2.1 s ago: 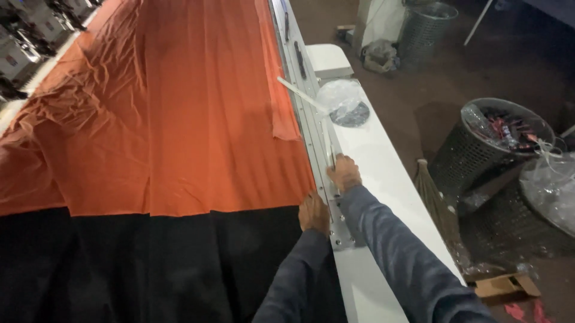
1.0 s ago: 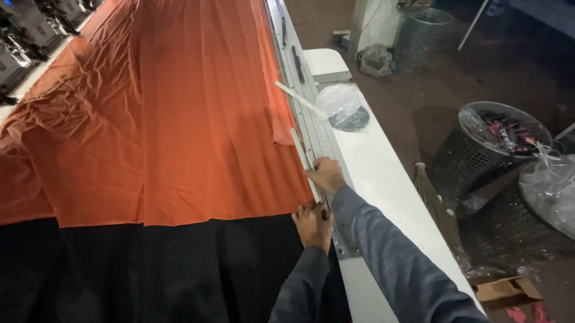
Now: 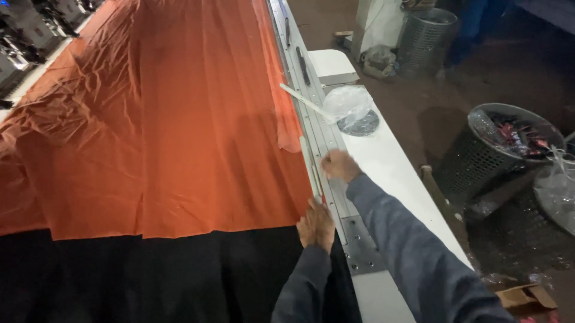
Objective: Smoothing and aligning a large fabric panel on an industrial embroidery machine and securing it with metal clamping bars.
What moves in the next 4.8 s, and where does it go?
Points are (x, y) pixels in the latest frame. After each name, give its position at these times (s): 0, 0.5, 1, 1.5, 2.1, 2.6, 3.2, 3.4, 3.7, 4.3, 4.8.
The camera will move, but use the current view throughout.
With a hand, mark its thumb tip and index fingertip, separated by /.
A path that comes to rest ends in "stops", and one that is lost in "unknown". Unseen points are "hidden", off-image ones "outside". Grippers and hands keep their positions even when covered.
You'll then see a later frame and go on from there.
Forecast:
white clamping bar: (311, 170) (288, 170) (296, 170) (310, 169) (308, 169) (311, 174) stops
left hand: (323, 205)/(313, 202) (312, 200)/(303, 204) (313, 201)/(307, 206) (319, 204)/(310, 203) (320, 204)/(315, 204) (331, 218)/(303, 201) (330, 225)/(298, 204) (331, 227)/(296, 205) (330, 225)/(290, 205) (328, 224)/(285, 205) (327, 224)/(285, 206)
right hand: (322, 162)/(325, 162) (292, 159)/(284, 151) (311, 134)/(311, 127) (311, 146)/(315, 143) (301, 165)/(310, 158) (304, 167)/(309, 161) (304, 168)/(309, 161) (303, 168)/(309, 163) stops

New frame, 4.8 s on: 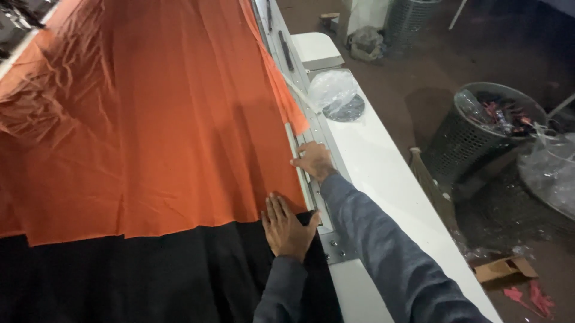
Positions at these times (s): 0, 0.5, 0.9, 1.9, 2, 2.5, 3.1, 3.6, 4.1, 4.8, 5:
orange fabric panel: (153, 127) (151, 124) (147, 126) (147, 129) (147, 129) (150, 131) (148, 131) (147, 132) (135, 120) stops
left hand: (320, 212)/(277, 196) (310, 169)/(288, 160) (314, 171)/(286, 160) (311, 174)/(294, 154) (311, 175)/(295, 155) (314, 175)/(298, 157) (310, 175)/(298, 158) (307, 174)/(296, 156) (305, 179)/(294, 160) (311, 177)/(289, 165) (307, 196)/(290, 179)
right hand: (290, 159)/(297, 150) (290, 158)/(297, 150) (289, 160)/(295, 151) (300, 132)/(295, 131) (300, 133)/(296, 132) (305, 134)/(301, 130) (307, 134)/(303, 133) (298, 121)/(296, 121) (252, 129)/(264, 148) (275, 144)/(286, 164) (289, 165)/(292, 183)

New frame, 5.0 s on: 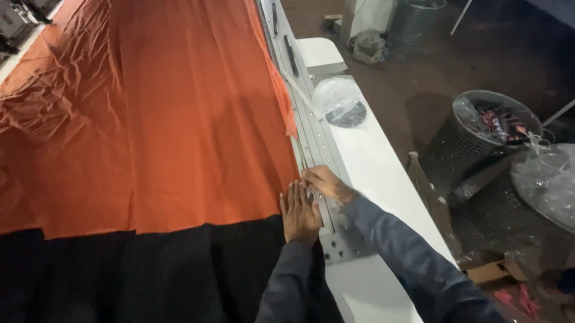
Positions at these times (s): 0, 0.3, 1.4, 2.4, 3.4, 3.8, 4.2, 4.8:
orange fabric panel: (162, 126) (162, 126) (162, 126) (162, 126) (162, 126) (135, 120) stops
black fabric panel: (157, 278) (157, 278) (157, 278) (157, 278) outside outside outside (95, 301)
black clamping bar: hidden hidden outside (273, 245) (229, 243) (232, 242) (234, 247) (243, 239)
left hand: (316, 201)/(300, 184) (287, 240)/(283, 217) (238, 301)/(240, 291) (225, 246)/(212, 226) (207, 262)/(180, 239) (202, 264)/(174, 242) (204, 261)/(177, 238) (240, 208)/(225, 191)
right hand: (302, 172)/(303, 188) (290, 229)/(290, 226) outside (273, 240)/(272, 234) (245, 233)/(234, 228) (250, 234)/(241, 230) (248, 240)/(244, 232) (244, 248)/(245, 238)

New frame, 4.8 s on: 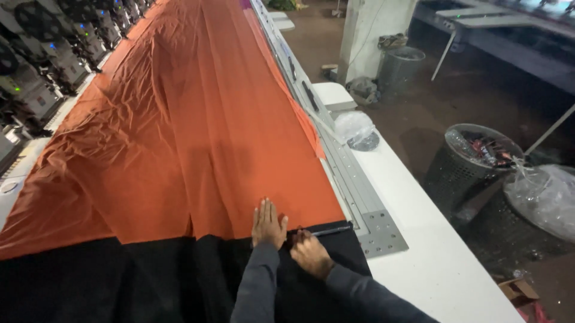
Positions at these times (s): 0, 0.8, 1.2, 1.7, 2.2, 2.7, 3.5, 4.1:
orange fabric panel: (184, 139) (184, 139) (184, 139) (184, 139) (184, 139) (184, 139) (184, 139) (170, 146)
black fabric panel: (184, 283) (184, 283) (184, 283) (184, 283) (184, 283) (184, 283) (184, 283) outside
left hand: (285, 218)/(271, 203) (285, 217)/(269, 202) (284, 215)/(269, 202) (285, 215)/(268, 202) (286, 217)/(270, 204) (269, 246)/(259, 231) (171, 300)/(162, 276) (157, 286)/(157, 271)
right hand: (294, 251)/(293, 243) (300, 242)/(292, 234) (293, 230)/(289, 228) (293, 214)/(301, 191) (296, 216)/(303, 196) (304, 231)/(311, 212) (253, 291)/(263, 255) outside

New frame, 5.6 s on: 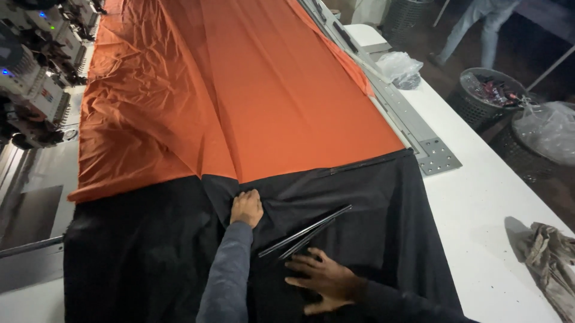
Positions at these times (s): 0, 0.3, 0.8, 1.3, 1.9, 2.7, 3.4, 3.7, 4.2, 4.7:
black fabric panel: (252, 251) (252, 253) (256, 255) (251, 253) (254, 254) (253, 252) (255, 251) (254, 251) (262, 227) (262, 227)
black clamping bar: (306, 230) (306, 230) (302, 227) (309, 218) (326, 197) (277, 185) (280, 185) (280, 183) (278, 183) (289, 181)
left hand: (257, 201)/(255, 202) (255, 202)/(255, 202) (257, 199)/(255, 200) (270, 201)/(259, 203) (273, 213)/(259, 211) (269, 217)/(255, 213) (258, 205)/(250, 208) (239, 209)/(224, 198) (244, 204)/(229, 186) (274, 166)/(259, 156)
right hand: (304, 310)/(286, 281) (303, 265)/(300, 261) (293, 237)/(296, 223) (300, 225)/(304, 214) (335, 198)/(322, 188) (291, 184)/(278, 182) (295, 185)/(284, 183) (298, 186)/(284, 183) (289, 184)/(282, 182) (290, 185)/(284, 183)

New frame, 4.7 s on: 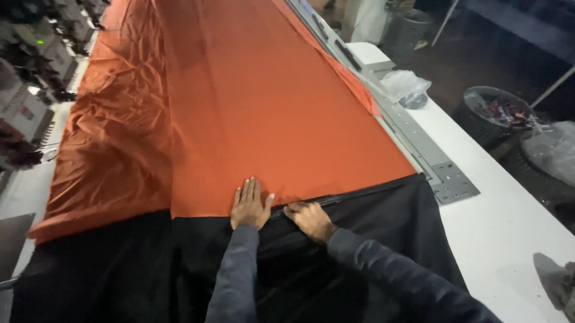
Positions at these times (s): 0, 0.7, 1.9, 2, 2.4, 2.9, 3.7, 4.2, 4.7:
left hand: (276, 192)/(259, 180) (277, 194)/(260, 180) (280, 199)/(267, 183) (278, 203)/(266, 187) (269, 227)/(266, 207) (268, 280)/(262, 260) outside outside outside
right hand: (294, 214)/(287, 211) (283, 188)/(294, 164) (288, 183)/(298, 164) (289, 186)/(299, 166) (290, 223)/(291, 199) (289, 304)/(281, 266) outside outside outside

